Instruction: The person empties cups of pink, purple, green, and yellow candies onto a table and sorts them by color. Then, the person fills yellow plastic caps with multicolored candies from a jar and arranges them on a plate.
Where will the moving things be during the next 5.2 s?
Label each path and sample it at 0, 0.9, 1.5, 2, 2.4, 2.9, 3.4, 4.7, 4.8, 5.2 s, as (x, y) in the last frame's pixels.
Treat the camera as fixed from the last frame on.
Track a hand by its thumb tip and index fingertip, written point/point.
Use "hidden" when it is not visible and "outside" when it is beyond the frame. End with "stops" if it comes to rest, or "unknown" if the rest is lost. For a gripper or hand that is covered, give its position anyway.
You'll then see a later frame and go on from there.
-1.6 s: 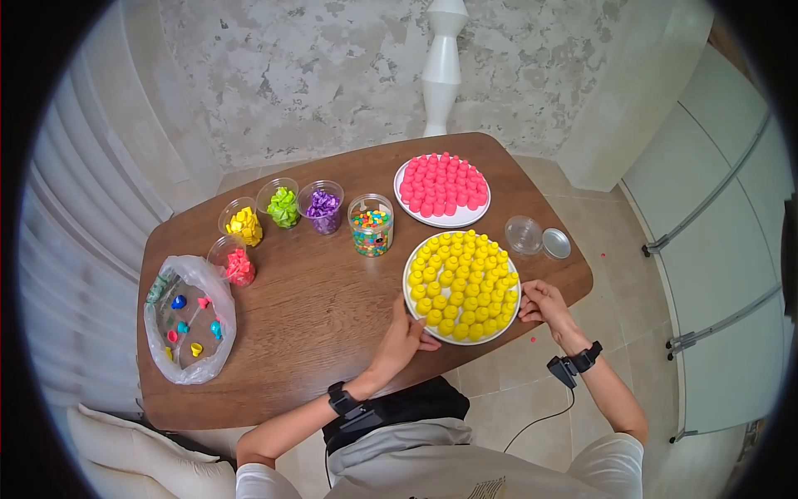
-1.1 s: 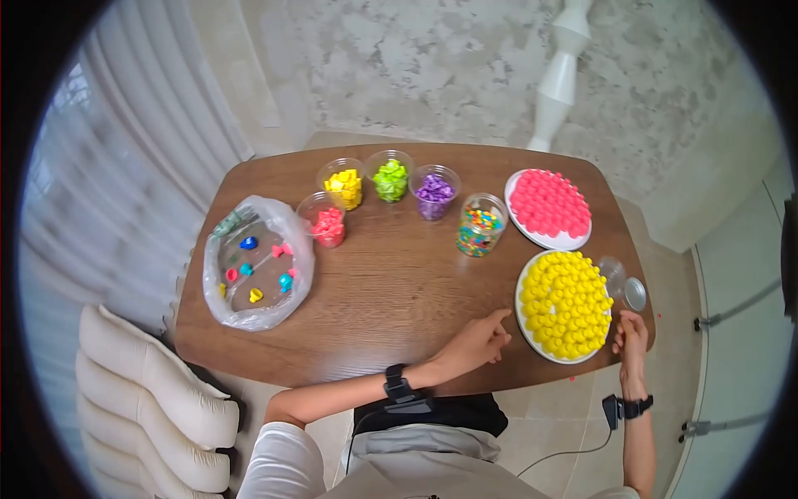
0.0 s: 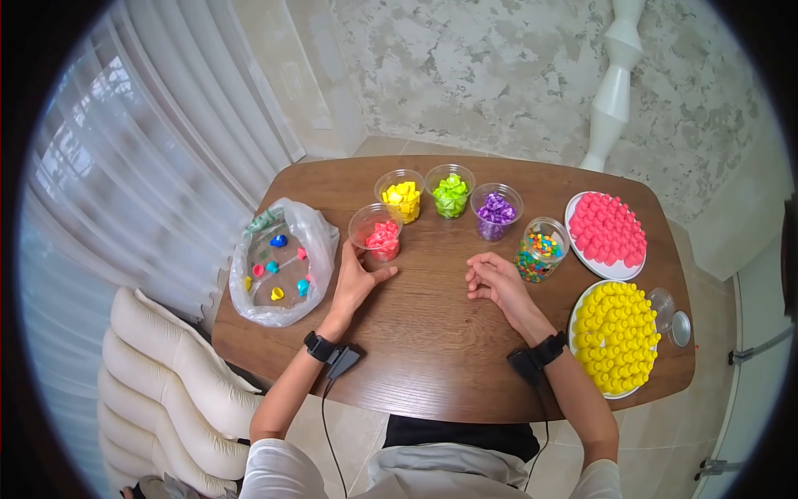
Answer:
clear plastic cup: (377, 233) (430, 273) (437, 288) (438, 290) (445, 289) (460, 296) (427, 278) (391, 265) (392, 272) (364, 240)
bunch of pink wrapped candies: (383, 240) (413, 278) (425, 293) (427, 295) (436, 297) (444, 308) stops
left hand: (396, 269)/(364, 236) (413, 300)/(410, 257) (418, 313)/(424, 268) (420, 319)/(423, 266) (428, 308)/(423, 259) (446, 322)/(441, 258) (413, 286)/(395, 241) (385, 281)/(354, 254) (383, 293)/(359, 254) (376, 262)/(352, 235)
right hand: (476, 262)/(468, 264) (478, 264)/(469, 266) (470, 273)/(452, 263) (465, 274)/(453, 265) (469, 274)/(457, 265) (467, 277)/(449, 272) (464, 276)/(451, 276) (458, 286)/(450, 280) stops

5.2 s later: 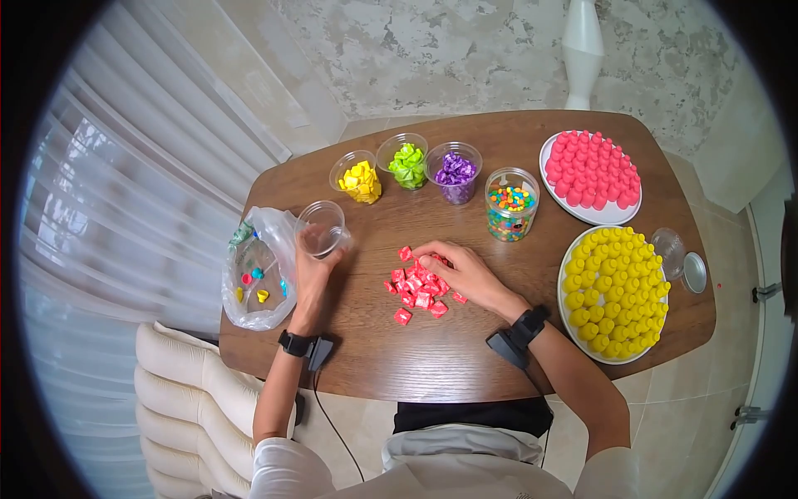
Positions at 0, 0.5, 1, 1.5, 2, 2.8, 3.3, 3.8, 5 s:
clear plastic cup: (322, 231) (318, 213) stops
clear plastic cup: (454, 172) (454, 172) (454, 172) (453, 170) (388, 219) (366, 288) (365, 286) (361, 288) (456, 185)
bunch of purple wrapped candies: (455, 175) (455, 175) (455, 175) (456, 172) (391, 223) (379, 291) (382, 288) (381, 290) (387, 299)
left hand: (344, 249)/(318, 227) (344, 249)/(316, 239) (448, 217)/(427, 184) (472, 193)/(440, 165) (410, 248)/(383, 210) (365, 313)/(365, 263) (356, 312)/(356, 266) (335, 310)/(360, 269) (466, 212)/(444, 176)
right hand: (421, 260)/(417, 255) (421, 259)/(418, 253) (460, 222)/(453, 221) (452, 237)/(446, 234) (454, 239)/(446, 237) (444, 246)/(439, 238) stops

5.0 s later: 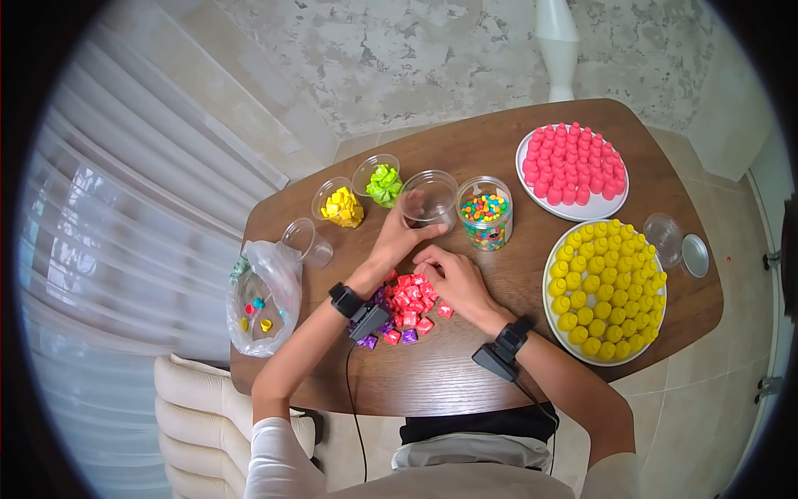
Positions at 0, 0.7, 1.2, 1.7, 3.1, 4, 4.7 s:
clear plastic cup: (379, 181) (380, 181) (376, 206) (371, 271) (354, 234) (376, 210) (376, 210)
clear plastic cup: (338, 203) (338, 203) (338, 203) (338, 203) (338, 203) (339, 205) (330, 183)
bunch of green wrapped candies: (384, 186) (383, 186) (381, 210) (372, 273) (415, 311) stops
bunch of yellow wrapped candies: (342, 208) (342, 208) (342, 208) (342, 208) (342, 208) (336, 211) (325, 189)
left hand: (444, 226)/(420, 193) (405, 205)/(379, 189) (397, 222)/(371, 205) (374, 297)/(354, 249) (365, 264)/(339, 221) (327, 219)/(305, 184) (327, 199)/(295, 165)
right hand: (427, 264)/(420, 260) (427, 260)/(421, 253) (416, 262)/(418, 247) (429, 240)/(425, 240) (419, 247)/(411, 252) (400, 248)/(395, 266) (398, 270)/(395, 291)

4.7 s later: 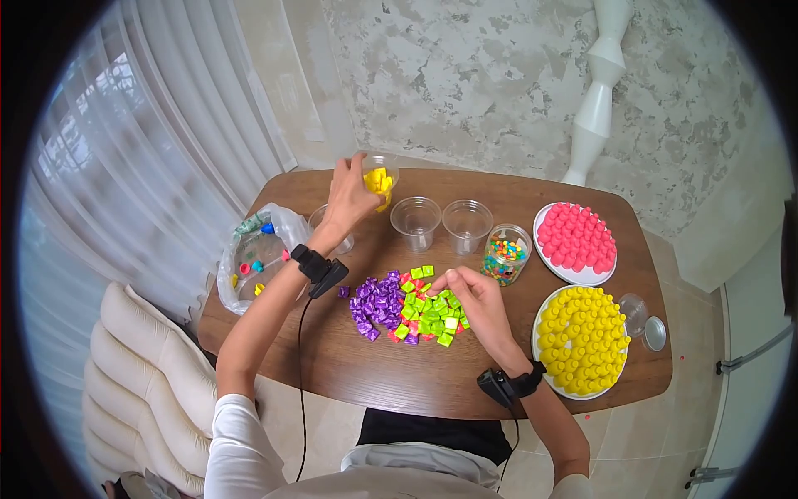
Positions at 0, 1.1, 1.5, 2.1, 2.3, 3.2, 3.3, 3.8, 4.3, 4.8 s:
clear plastic cup: (378, 182) (507, 314) (499, 325) (478, 318) (478, 320) (517, 322) (525, 307) (421, 258) (373, 220) (372, 221)
bunch of yellow wrapped candies: (378, 186) (506, 319) (496, 328) (469, 319) (469, 321) (476, 324) stops
left hand: (380, 195)/(363, 154) (455, 311)/(462, 282) (445, 321)/(462, 300) (439, 323)/(456, 299) (439, 324)/(455, 297) (442, 321)/(457, 293) (443, 316)/(458, 287) (401, 295)/(406, 286) (374, 241)/(377, 237) (373, 241)/(375, 236)
right hand: (449, 272)/(433, 290) (489, 342)/(512, 287) (491, 350)/(504, 301) (480, 346)/(479, 294) (478, 350)/(483, 294) (525, 349)/(523, 296) (524, 344)/(525, 285) (417, 313)/(443, 244) (474, 313)/(487, 271) (477, 332)/(485, 304)

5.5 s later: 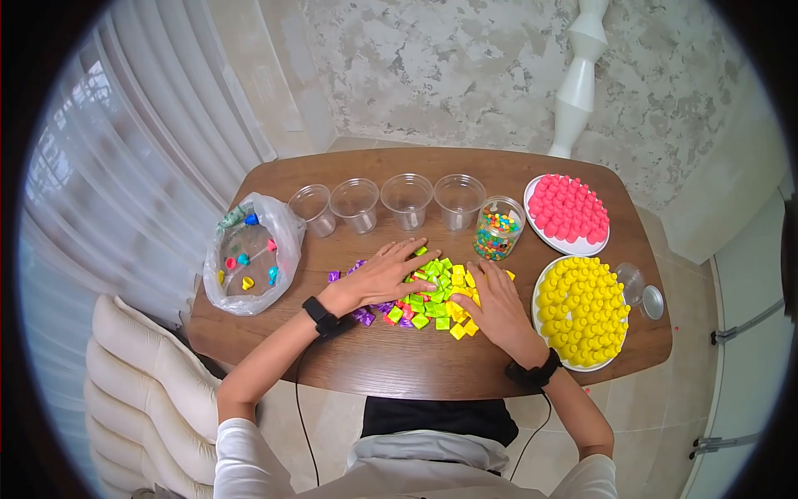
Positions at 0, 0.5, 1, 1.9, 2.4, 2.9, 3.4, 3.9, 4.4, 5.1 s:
bunch of purple wrapped candies: (365, 302) (352, 290) (351, 296) (342, 278) stops
bunch of green wrapped candies: (429, 294) (416, 292) stops
yellow wrapped candy: hidden hidden hidden hidden (474, 203) (460, 208) (446, 214) (446, 214) hidden hidden
yellow wrapped candy: hidden hidden hidden hidden (446, 274) (447, 216) (447, 204) hidden hidden hidden
yellow wrapped candy: hidden hidden hidden hidden hidden hidden (453, 268) (453, 268) (453, 268) (458, 211)
left hand: (432, 291)/(436, 251) (410, 296)/(417, 258) (401, 295)/(407, 254) (439, 279)/(446, 272) (439, 276)/(446, 268) (438, 223)/(447, 215) (445, 261)/(454, 254) (444, 261)/(453, 256) (449, 239)/(452, 230) (449, 220)/(453, 213)
right hand: (454, 299)/(471, 266) (439, 296)/(454, 266) (454, 278)/(456, 258) (459, 281)/(468, 270) (468, 204)/(483, 200) (449, 221)/(461, 221) (461, 185)/(474, 186) (454, 210)/(466, 213) (465, 189)/(475, 188) (457, 213)/(469, 214)

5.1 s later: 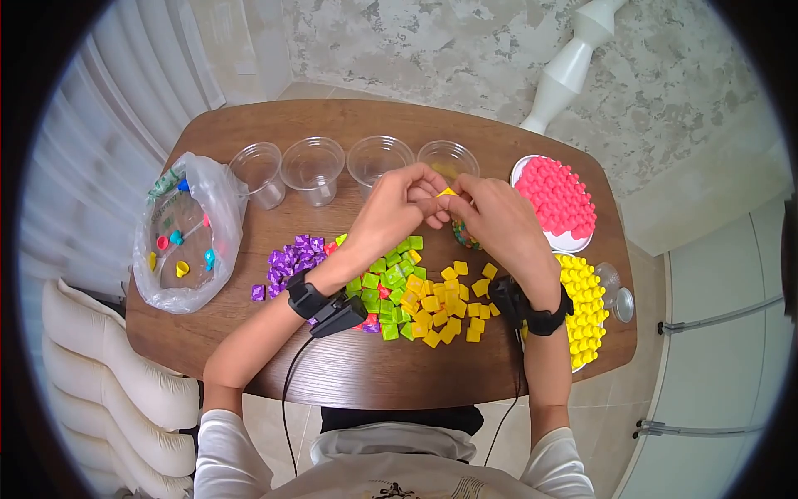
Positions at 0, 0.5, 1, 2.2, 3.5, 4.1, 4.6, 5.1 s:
left hand: (437, 206)/(443, 197) (411, 248)/(415, 244) (412, 264)/(418, 254) (408, 287)/(418, 272) (429, 267)/(432, 261) (414, 276)/(420, 267) (419, 280)/(423, 277) (419, 210)/(424, 194)
right hand: (450, 200)/(463, 201) (457, 170)/(470, 151) (437, 198)/(450, 190) (456, 182)/(472, 171) (449, 197)/(466, 200) (455, 178)/(473, 173) (444, 197)/(462, 198) (454, 176)/(464, 183)

